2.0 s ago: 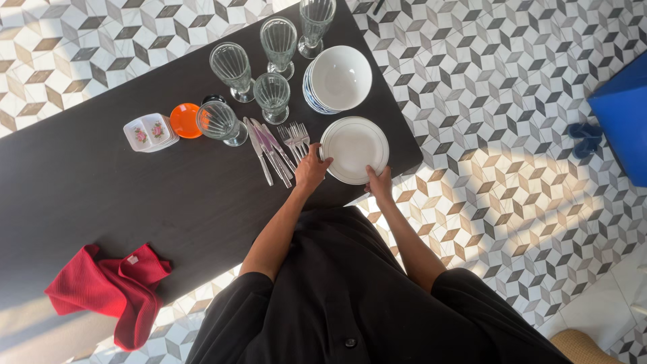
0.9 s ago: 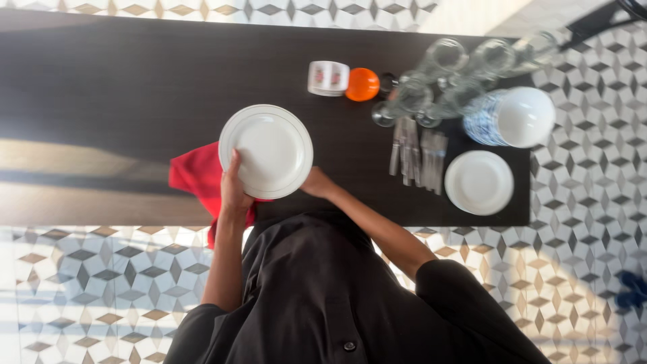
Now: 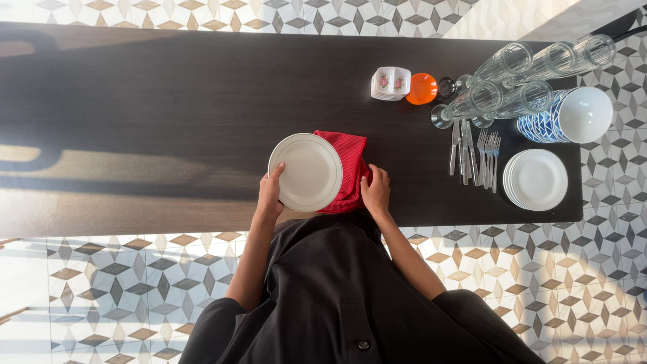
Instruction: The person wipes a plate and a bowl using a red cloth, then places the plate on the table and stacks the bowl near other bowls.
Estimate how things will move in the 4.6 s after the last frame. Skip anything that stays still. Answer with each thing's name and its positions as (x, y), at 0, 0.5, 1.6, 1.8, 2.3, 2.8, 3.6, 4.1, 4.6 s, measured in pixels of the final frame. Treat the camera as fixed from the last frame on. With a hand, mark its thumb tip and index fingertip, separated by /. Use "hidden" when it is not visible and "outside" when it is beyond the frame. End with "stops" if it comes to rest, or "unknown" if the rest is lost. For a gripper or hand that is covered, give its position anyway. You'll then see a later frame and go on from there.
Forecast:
white plate with thin rim lines: (305, 173) (314, 183) (318, 190) (304, 203) (304, 209) (301, 201) (305, 200) (323, 213) (334, 227)
red cloth: (346, 170) (359, 158) (341, 150) (318, 153) (308, 159) (319, 160) (331, 161) (333, 168) (350, 182)
left hand: (280, 164)/(286, 163) (291, 170)/(296, 169) (298, 172)/(306, 174) (288, 175)/(296, 179) (295, 179)/(299, 184) (299, 174)/(301, 178) (297, 174)/(299, 179) (317, 187)/(320, 188) (315, 183)/(323, 194)
right hand: (361, 174)/(369, 163) (399, 161)/(403, 160) (343, 154)/(349, 165) (317, 175)/(320, 168) (309, 164)/(316, 171) (314, 162)/(315, 168) (328, 159)/(329, 165) (331, 177)/(334, 180) (349, 202)/(347, 188)

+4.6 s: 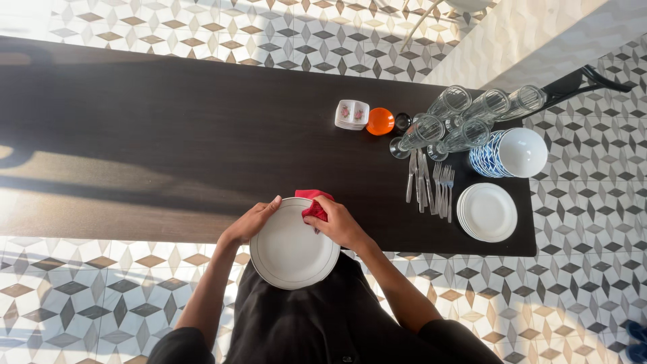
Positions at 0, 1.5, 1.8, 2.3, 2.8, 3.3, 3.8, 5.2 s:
white plate with thin rim lines: (294, 244) (302, 216) (310, 215) (312, 219) (309, 220) (310, 220) (312, 221) (306, 219)
red cloth: (315, 204) (317, 180) (324, 176) (324, 181) (326, 183) (329, 185) (332, 189) (339, 203)
left hand: (279, 200)/(289, 215) (259, 193)/(279, 200) (275, 196)/(281, 189) (277, 195)/(286, 189) (277, 198)/(286, 194) (278, 196)/(289, 192) (279, 196)/(291, 193) (268, 202)/(282, 197)
right hand: (306, 217)/(307, 205) (306, 180)/(309, 183) (320, 169)/(321, 174) (318, 180)/(330, 187) (318, 182)/(322, 188) (323, 184)/(326, 191) (326, 186)/(329, 193) (329, 205)/(331, 196)

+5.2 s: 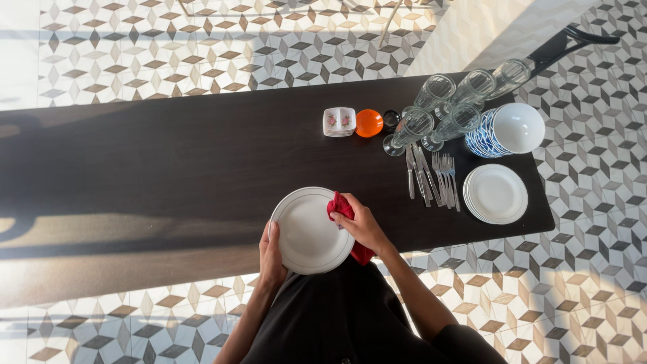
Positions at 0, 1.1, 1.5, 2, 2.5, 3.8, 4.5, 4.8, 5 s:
white plate with thin rim lines: (312, 231) (301, 242) (324, 243) (326, 249) (326, 252) (314, 243) (319, 246) (314, 250) (314, 248)
red cloth: (342, 209) (334, 215) (357, 208) (360, 205) (357, 210) (335, 200) (328, 202) (328, 205) (334, 210)
left hand: (272, 222)/(285, 213) (267, 227)/(278, 221) (282, 229)/(299, 223) (299, 223)/(313, 212) (295, 220)/(311, 219) (274, 235)/(287, 228) (281, 210)/(298, 212) (297, 219)/(307, 204) (294, 220)/(303, 206)
right hand: (331, 213)/(332, 203) (319, 218)/(327, 213) (342, 212)/(348, 200) (354, 204)/(351, 206) (350, 208)/(347, 209) (331, 199)/(333, 203) (319, 204)/(330, 206) (320, 211)/(323, 211) (327, 209)/(326, 210)

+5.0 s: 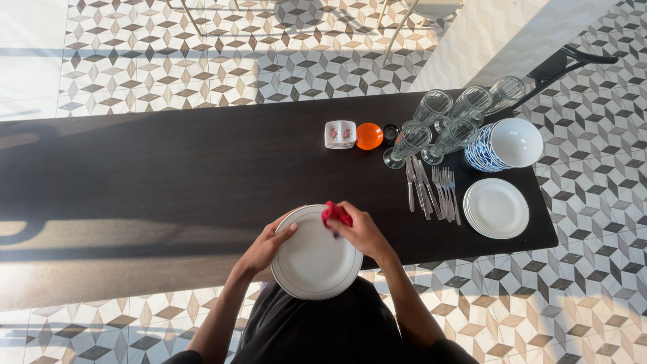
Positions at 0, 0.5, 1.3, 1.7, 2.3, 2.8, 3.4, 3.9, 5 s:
white plate with thin rim lines: (316, 252) (307, 252) (329, 252) (327, 269) (325, 262) (302, 245) (296, 246) (290, 238) (289, 229)
red cloth: (336, 214) (334, 224) (345, 211) (341, 228) (343, 221) (318, 214) (298, 207) (302, 204) (312, 202)
left hand: (297, 225)/(306, 212) (281, 228)/(288, 212) (294, 245)/(295, 235) (301, 250)/(310, 249) (294, 248)/(306, 249) (267, 237)/(284, 236) (260, 225)/(284, 229) (263, 223)/(278, 229) (263, 226)/(275, 226)
right hand: (329, 213)/(327, 215) (323, 231)/(325, 222) (337, 206)/(337, 210) (334, 242)/(335, 234) (340, 224)/(342, 233) (309, 222)/(316, 215) (289, 212)/(297, 214) (296, 212)/(296, 200) (302, 211)/(307, 195)

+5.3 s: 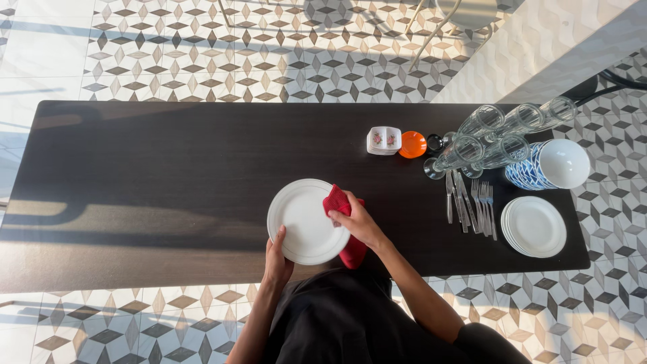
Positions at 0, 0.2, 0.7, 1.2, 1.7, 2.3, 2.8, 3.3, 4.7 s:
white plate with thin rim lines: (309, 221) (312, 214) (331, 232) (320, 231) (300, 210) (314, 199) (334, 217) (323, 206) (322, 201)
red cloth: (342, 207) (343, 196) (338, 194) (339, 200) (346, 218) (343, 176) (356, 188) stops
left hand: (285, 226)/(291, 223) (289, 227)/(292, 218) (315, 240)/(317, 234) (303, 244)/(304, 237) (286, 226)/(293, 221) (305, 218)/(308, 212) (311, 225)/(316, 220) (303, 220)/(312, 213) (305, 223)/(313, 213)
right hand: (333, 205)/(333, 194) (335, 197)/(334, 197) (329, 204)/(330, 200) (330, 203)/(332, 197) (331, 200)/(334, 199) (329, 183)/(332, 181) (350, 189)/(349, 185) (347, 196)/(348, 184) (349, 197)/(352, 183)

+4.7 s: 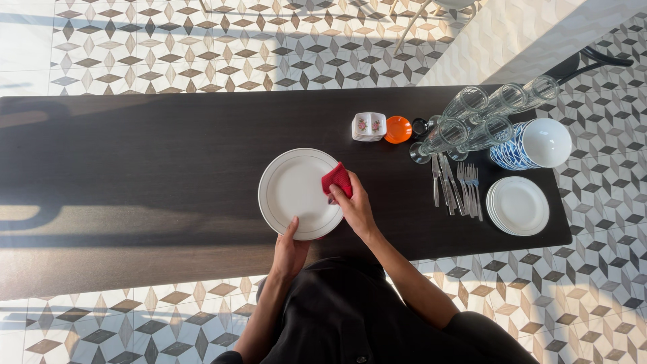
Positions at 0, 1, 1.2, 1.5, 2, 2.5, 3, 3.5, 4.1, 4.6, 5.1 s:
white plate with thin rim lines: (303, 194) (308, 186) (311, 192) (319, 194) (305, 181) (296, 180) (323, 223) (291, 187) (329, 207) (302, 194) (308, 213)
red cloth: (338, 181) (344, 176) (359, 158) (345, 141) (333, 172) (339, 159) (302, 178) (314, 164) (350, 177) (344, 167) (319, 178)
left hand: (288, 217)/(296, 206) (280, 201)/(285, 192) (281, 198)/(288, 192) (288, 196)/(295, 193) (276, 188)/(283, 181) (267, 196)/(273, 186) (301, 215)/(315, 211) (268, 198)/(278, 189) (326, 224)/(346, 222) (261, 202)/(269, 201) (263, 205)/(281, 207)
right hand: (331, 189)/(334, 174) (336, 180)/(341, 172) (353, 158)/(353, 165) (325, 176)/(328, 154) (328, 187)/(334, 159) (312, 228)/(314, 198) (338, 166)/(323, 151) (321, 205)/(312, 176) (361, 139)/(350, 165) (328, 174)/(333, 159) (322, 186)/(324, 163)

